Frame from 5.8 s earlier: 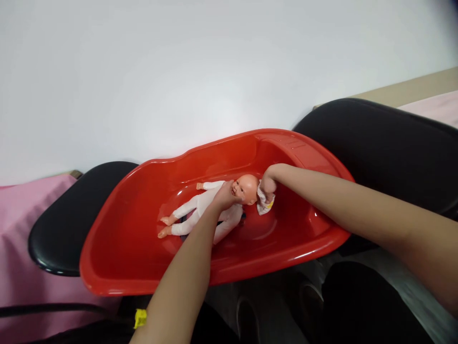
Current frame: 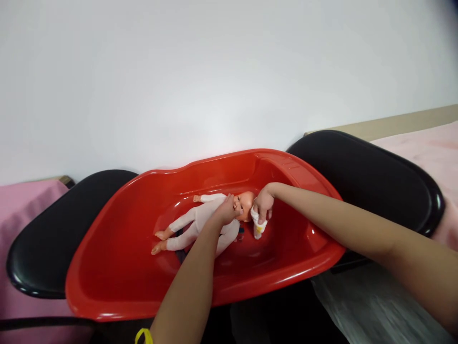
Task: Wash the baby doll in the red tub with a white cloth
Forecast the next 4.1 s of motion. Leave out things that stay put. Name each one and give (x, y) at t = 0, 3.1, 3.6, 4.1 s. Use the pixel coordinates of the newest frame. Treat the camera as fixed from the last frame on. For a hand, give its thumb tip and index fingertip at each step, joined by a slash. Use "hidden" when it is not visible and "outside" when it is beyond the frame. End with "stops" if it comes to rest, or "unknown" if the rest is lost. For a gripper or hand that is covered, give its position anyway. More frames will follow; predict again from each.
white cloth with yellow patch: (258, 222) (258, 221) (242, 210) (238, 191)
right hand: (261, 226)/(258, 224) (261, 223)/(256, 222) (250, 216)/(243, 217) (242, 203)/(238, 204)

